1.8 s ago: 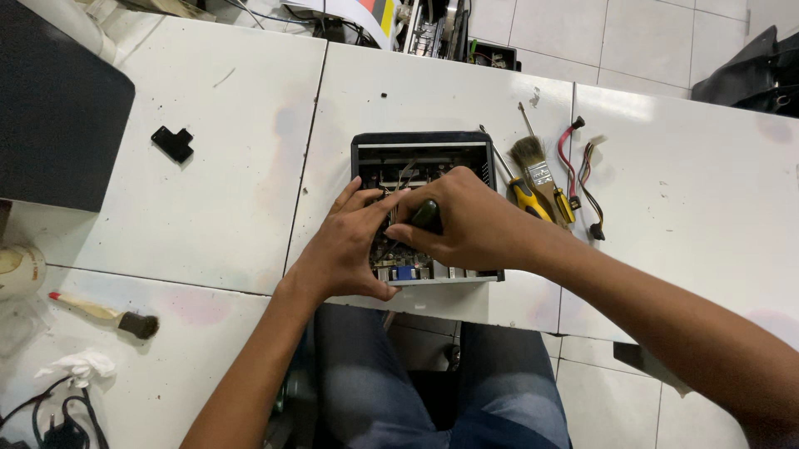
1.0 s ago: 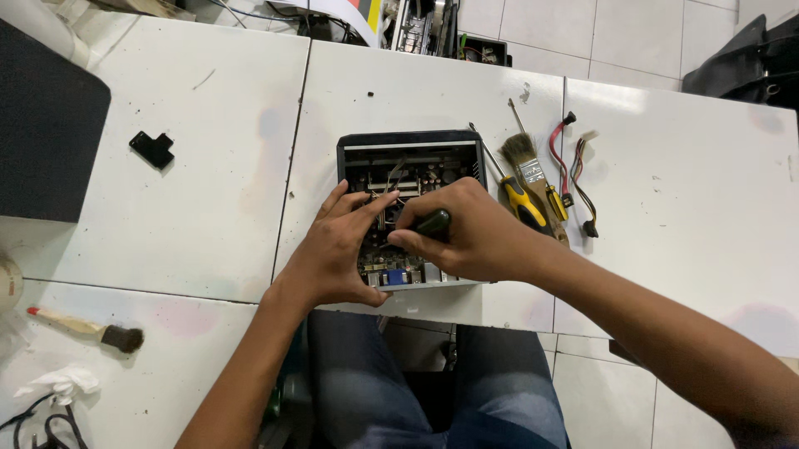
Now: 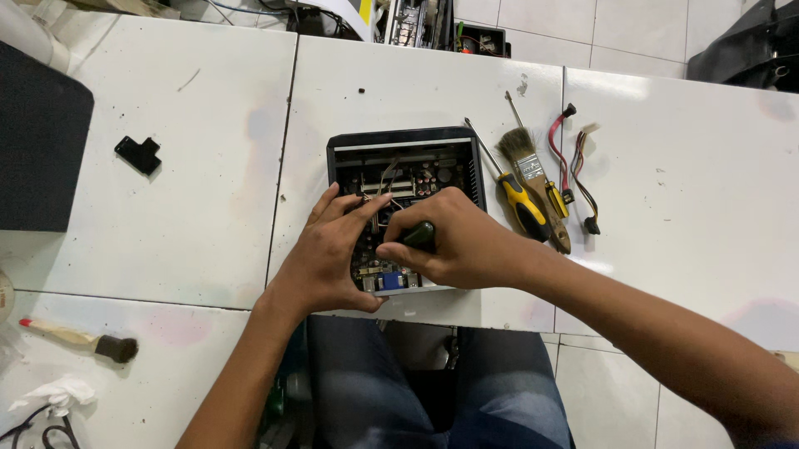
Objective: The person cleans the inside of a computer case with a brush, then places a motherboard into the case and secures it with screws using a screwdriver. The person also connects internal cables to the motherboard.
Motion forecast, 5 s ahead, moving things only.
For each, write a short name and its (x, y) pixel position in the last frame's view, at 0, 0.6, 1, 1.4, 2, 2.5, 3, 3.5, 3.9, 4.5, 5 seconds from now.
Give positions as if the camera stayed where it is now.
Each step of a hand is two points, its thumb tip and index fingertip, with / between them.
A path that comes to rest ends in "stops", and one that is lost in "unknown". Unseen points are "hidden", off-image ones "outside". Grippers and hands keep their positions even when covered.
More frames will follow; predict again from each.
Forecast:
green-handled screwdriver: (416, 236) (597, 203) (554, 253) (473, 168) stops
yellow and black screwdriver: (511, 188) (511, 188) (511, 188) (512, 187) (465, 268) (400, 259) (399, 255) (411, 249) (420, 252) (409, 245) (400, 241)
left hand: (380, 300)/(388, 191) (381, 303)/(388, 192) (383, 300)/(390, 188) (387, 313)/(387, 187) (369, 315)/(385, 190) (365, 309)/(384, 192) (367, 310)/(382, 193) (368, 310)/(384, 194) (374, 327)/(385, 193) (371, 324)/(385, 196) (368, 315)/(384, 197)
right hand: (384, 249)/(387, 254) (573, 199)/(569, 198) (526, 243)/(516, 218) (521, 216)/(528, 175) (479, 269)/(479, 264) (384, 262)/(398, 260) (384, 258)/(402, 257) (406, 242)/(417, 247) (414, 247)/(423, 251) (401, 241)/(412, 246) (391, 236)/(401, 241)

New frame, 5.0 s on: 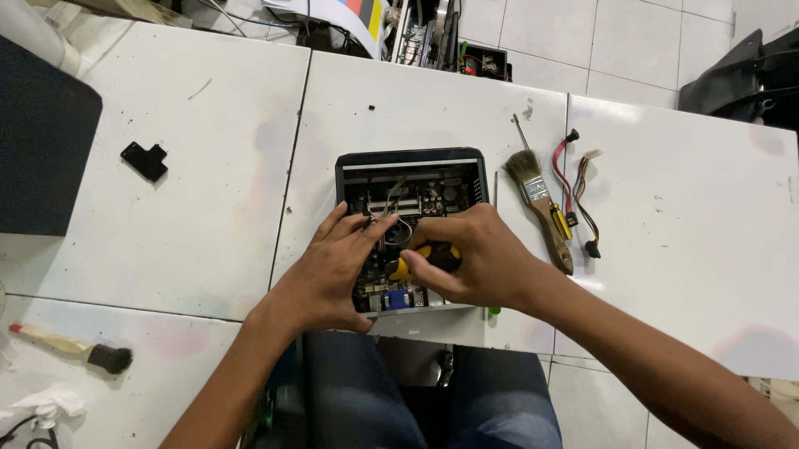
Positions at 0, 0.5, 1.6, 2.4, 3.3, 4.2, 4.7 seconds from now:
yellow and black screwdriver: (413, 262) (375, 285) (407, 267) (516, 272) (537, 264) (497, 255) (430, 282)
small metal screw: hidden hidden hidden (398, 269) (397, 266) (378, 268) hidden
left hand: (371, 331)/(393, 214) (375, 327)/(395, 212) (376, 327)/(393, 207) (400, 275)/(397, 252) (399, 270)/(393, 259) (388, 274)/(378, 240) (341, 239)/(354, 215)
right hand: (403, 257)/(412, 261) (365, 286)/(375, 275) (399, 268)/(405, 261) (531, 256)/(532, 257) (568, 238)/(561, 243) (506, 246)/(508, 231) (419, 289)/(429, 266)

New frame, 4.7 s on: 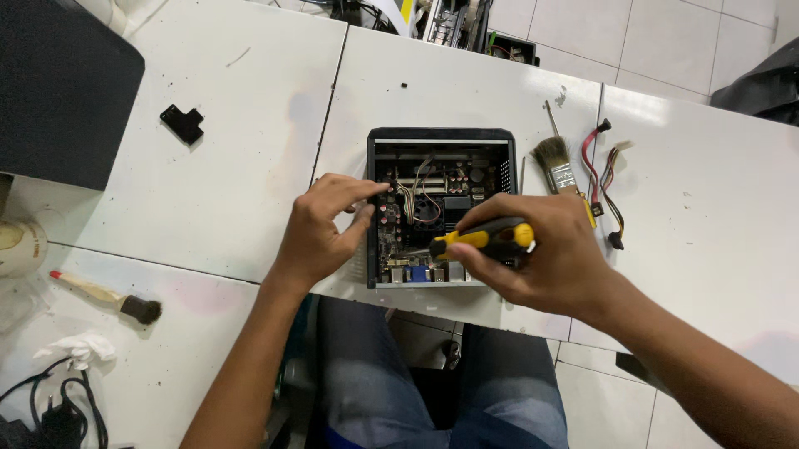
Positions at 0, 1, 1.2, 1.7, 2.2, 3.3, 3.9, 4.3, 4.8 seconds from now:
yellow and black screwdriver: (464, 243) (429, 238) (416, 239) (405, 249) (397, 258) (400, 235) (397, 239) stops
left hand: (369, 208)/(385, 184) (391, 202)/(406, 183) (386, 196)/(395, 172) (427, 180)/(444, 161) (445, 177)/(453, 169) (428, 191)/(427, 184) (429, 186)/(422, 191) (430, 184)/(410, 192) (437, 184)/(416, 196)
right hand: (450, 253)/(461, 233) (406, 255)/(418, 233) (399, 260)/(402, 239) (414, 236)/(419, 247) (385, 258)/(376, 227) (398, 253)/(402, 228) (393, 248)/(409, 235) (387, 237)/(398, 219) (403, 252)/(417, 258)

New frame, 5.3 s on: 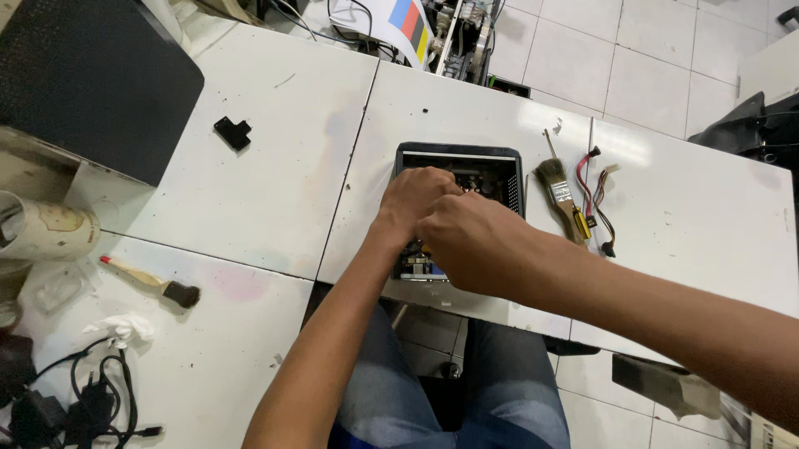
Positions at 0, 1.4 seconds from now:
right hand: (434, 258)/(451, 250) (438, 241)/(448, 229)

